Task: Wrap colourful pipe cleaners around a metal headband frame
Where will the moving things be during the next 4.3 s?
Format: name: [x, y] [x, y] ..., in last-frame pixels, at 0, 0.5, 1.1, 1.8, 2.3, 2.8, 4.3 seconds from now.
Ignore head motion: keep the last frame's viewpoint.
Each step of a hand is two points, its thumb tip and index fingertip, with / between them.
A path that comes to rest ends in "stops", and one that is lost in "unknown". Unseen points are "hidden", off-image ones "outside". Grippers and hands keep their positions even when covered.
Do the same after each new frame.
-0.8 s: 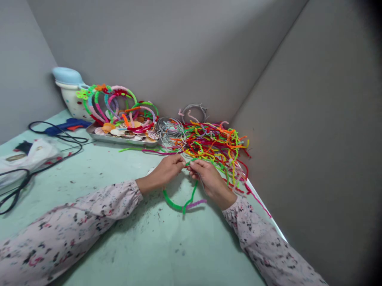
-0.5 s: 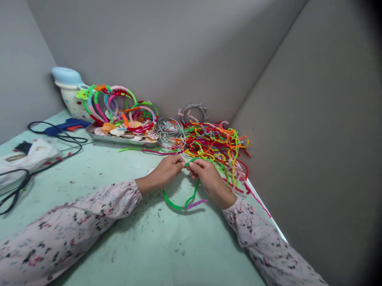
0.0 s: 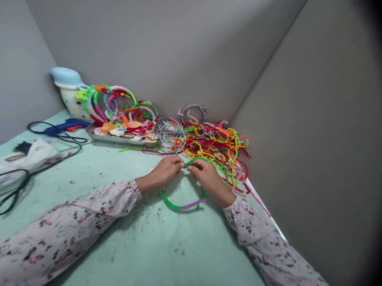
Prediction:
long green pipe cleaner: [207, 165] [214, 163] [214, 166] [213, 169] stops
left hand: [183, 166]/[183, 170] [184, 167]/[183, 170] [183, 167]/[183, 171] [183, 168]/[182, 172] [182, 168]/[182, 172] [183, 158]/[179, 166] [184, 156]/[178, 167]

